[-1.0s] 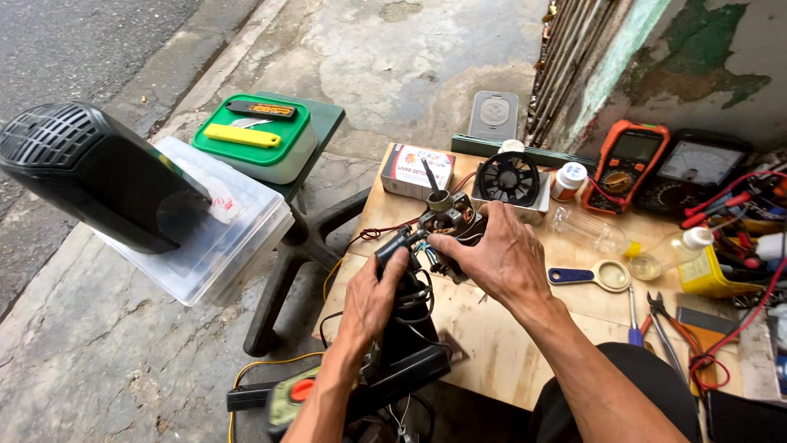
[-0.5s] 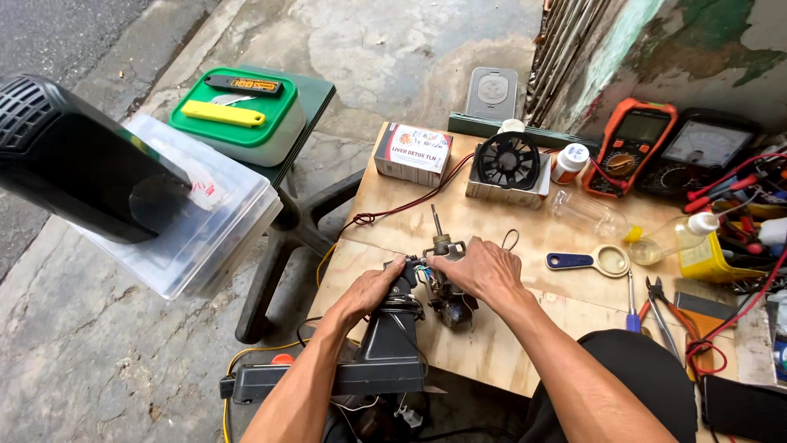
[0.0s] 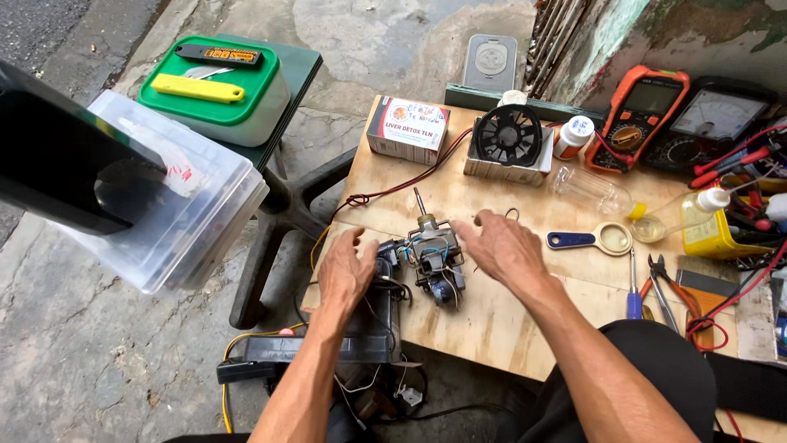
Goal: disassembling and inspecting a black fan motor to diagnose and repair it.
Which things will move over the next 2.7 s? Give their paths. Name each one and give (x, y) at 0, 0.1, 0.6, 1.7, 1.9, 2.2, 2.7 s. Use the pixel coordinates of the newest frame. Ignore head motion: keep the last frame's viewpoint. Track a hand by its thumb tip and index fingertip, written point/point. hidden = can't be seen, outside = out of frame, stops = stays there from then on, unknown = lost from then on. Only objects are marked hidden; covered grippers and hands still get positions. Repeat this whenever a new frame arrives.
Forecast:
left hand: (378, 244)/(366, 235) (384, 250)/(378, 237) (397, 329)/(360, 280) (352, 357)/(375, 311) (355, 353)/(375, 309) (390, 310)/(383, 294) (400, 267)/(402, 254)
right hand: (454, 228)/(477, 234) (469, 234)/(490, 236) (466, 295)/(482, 285) (431, 295)/(453, 294) (431, 293)/(451, 292) (435, 304)/(457, 291) (519, 310)/(544, 283)

